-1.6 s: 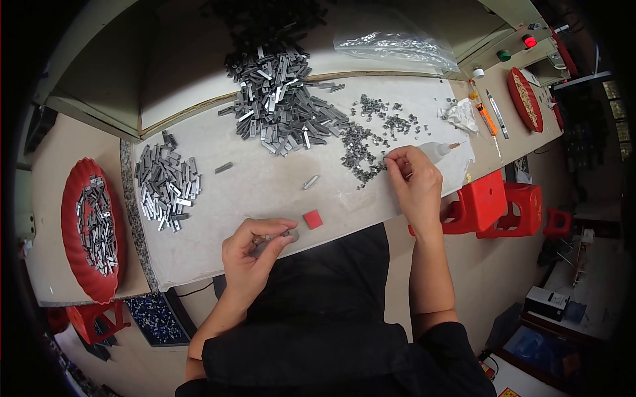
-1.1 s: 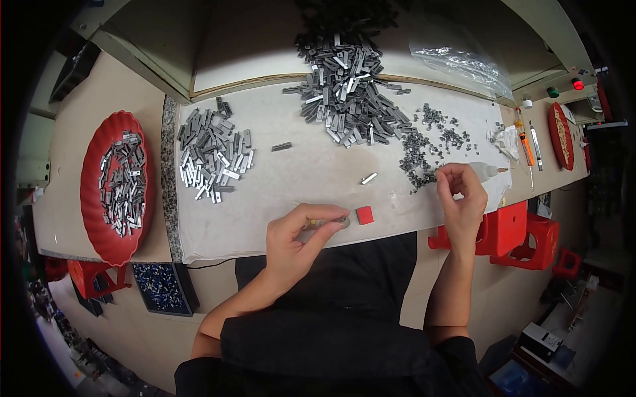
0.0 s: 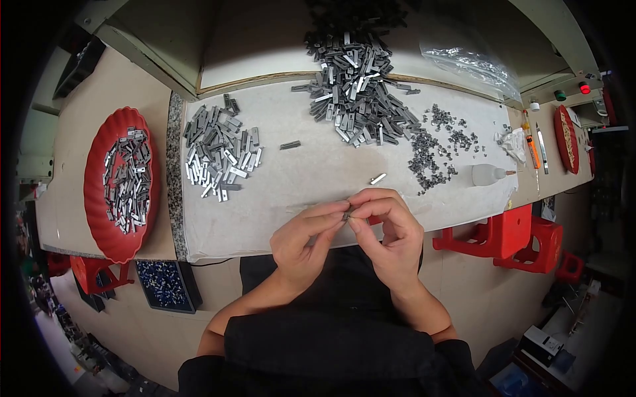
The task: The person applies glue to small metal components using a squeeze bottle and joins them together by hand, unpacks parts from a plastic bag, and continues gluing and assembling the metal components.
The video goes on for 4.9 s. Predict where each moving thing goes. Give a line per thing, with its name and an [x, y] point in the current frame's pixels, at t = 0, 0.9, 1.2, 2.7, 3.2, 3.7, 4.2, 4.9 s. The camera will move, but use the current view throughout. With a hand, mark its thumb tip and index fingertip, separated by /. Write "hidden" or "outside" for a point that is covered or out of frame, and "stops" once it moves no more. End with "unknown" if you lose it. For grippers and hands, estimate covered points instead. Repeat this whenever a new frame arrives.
left hand: [339, 220]/[337, 213] [332, 217]/[331, 207] [330, 216]/[328, 204] [334, 211]/[340, 205] [330, 207]/[343, 207] [332, 213]/[333, 197] [331, 213]/[332, 196] [495, 124]/[496, 119]
right hand: [351, 221]/[357, 214] [352, 218]/[357, 209] [352, 216]/[360, 207] [358, 211]/[361, 205] [358, 213]/[361, 208] [351, 217]/[354, 211] [367, 203]/[374, 198] [412, 220]/[423, 217]

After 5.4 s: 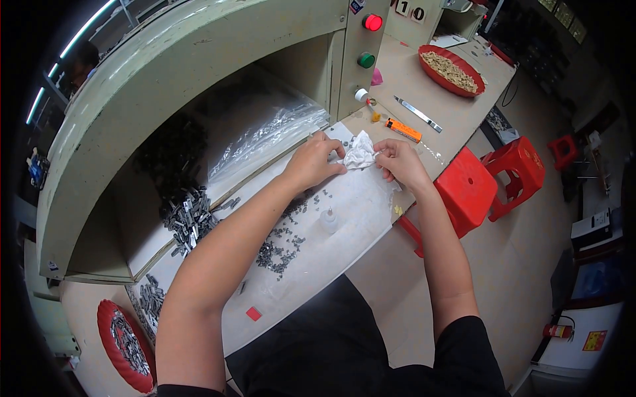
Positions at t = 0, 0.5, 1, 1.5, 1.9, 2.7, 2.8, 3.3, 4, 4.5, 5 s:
translucent glue squeeze bottle: [329, 222] [329, 222] [329, 222] [329, 222] [329, 222] [329, 222] [329, 222] [329, 222] [331, 218] [279, 309] [254, 320]
large crumpled white tissue: [360, 151] [388, 96] [378, 111] stops
small folded white tissue: [363, 161] [363, 161] [355, 152] [399, 119] [335, 122] hidden hidden hidden hidden hidden hidden
silver metal strip: [242, 287] [242, 287] [242, 287] [242, 287] [242, 287] [242, 287] [242, 287] [242, 287] [222, 322] [217, 321] [202, 324]
left hand: [341, 169]/[339, 157] [345, 161]/[341, 149] [346, 149]/[343, 146] [356, 175]/[351, 152] [330, 150]/[332, 139] [216, 228]/[221, 205] [213, 273]/[217, 256] [243, 289]/[236, 282] [230, 324]/[225, 315] [223, 325]/[219, 314] [206, 327]/[201, 317]
right hand: [378, 159]/[376, 149] [404, 102]/[401, 97] [374, 159]/[369, 148] [397, 127]/[393, 121] [342, 127]/[339, 123] [353, 126]/[343, 111] [387, 135]/[383, 123] [271, 290]/[265, 286] [338, 219]/[355, 187] [277, 310]/[275, 297] [262, 318]/[259, 312]

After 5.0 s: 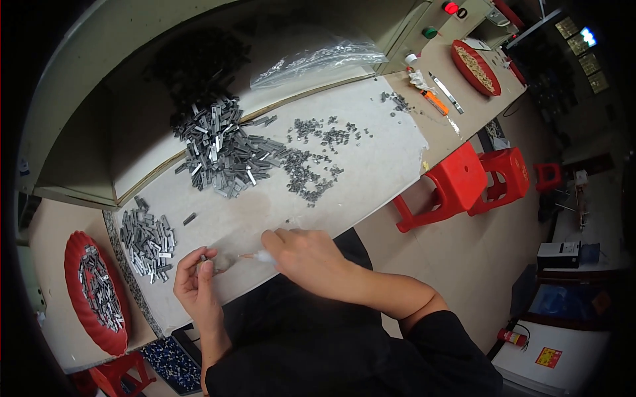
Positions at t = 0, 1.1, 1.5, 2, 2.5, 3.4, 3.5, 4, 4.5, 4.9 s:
translucent glue squeeze bottle: [270, 256] [331, 197] [303, 251] [295, 261] [294, 263] [311, 218] [305, 216] [300, 215] [292, 249] [288, 251]
silver metal strip: [204, 258] [235, 252] [242, 254] [244, 254] [244, 255] [242, 257] [245, 258] [250, 258] [259, 256] [258, 257]
left hand: [206, 263]/[202, 250] [241, 256]/[237, 244] [249, 259]/[247, 245] [250, 260]/[249, 246] unknown
right hand: [278, 256]/[277, 246] [334, 207]/[333, 181] [307, 266]/[324, 231] [293, 280]/[313, 247] [292, 278]/[308, 250] [307, 219]/[307, 207] [305, 220]/[300, 207] [307, 221]/[299, 209] [279, 252]/[274, 247] [275, 253]/[271, 248]

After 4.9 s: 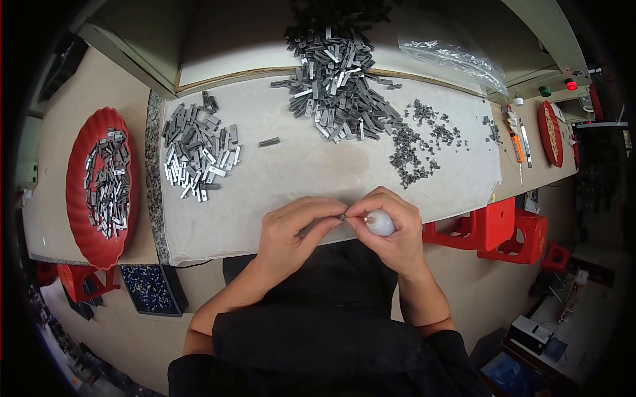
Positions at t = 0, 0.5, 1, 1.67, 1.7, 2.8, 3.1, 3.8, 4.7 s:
translucent glue squeeze bottle: [379, 223] [375, 221] [378, 212] [369, 209] [369, 205] [367, 218] [366, 221] [373, 218] [398, 220]
silver metal strip: [340, 216] [339, 215] [338, 207] [335, 209] [334, 206] [332, 206] [333, 208] [335, 212] hidden
left hand: [335, 220]/[339, 208] [332, 218]/[337, 205] [326, 211]/[332, 198] [325, 214]/[332, 202] [325, 213]/[332, 201] [325, 211]/[325, 199] [325, 215]/[327, 203] [324, 217]/[330, 204] [257, 188]/[259, 178]
right hand: [352, 219]/[354, 212] [350, 218]/[351, 211] [346, 209]/[349, 201] [340, 210]/[342, 208] [339, 209]/[342, 207] [336, 211]/[343, 206] [335, 214]/[343, 210] [341, 214]/[345, 208] [369, 216]/[372, 202]

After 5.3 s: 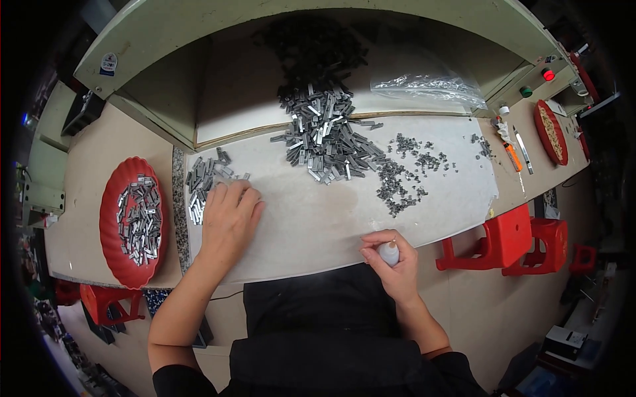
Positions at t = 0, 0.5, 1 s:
translucent glue squeeze bottle: [389, 253] [397, 252] [374, 251]
silver metal strip: hidden [330, 188] [337, 241]
left hand: [260, 206]/[258, 197] [326, 201]/[318, 195] [334, 249]/[334, 233]
right hand: [364, 251]/[365, 241] [370, 250]/[373, 240] [343, 249]/[346, 240]

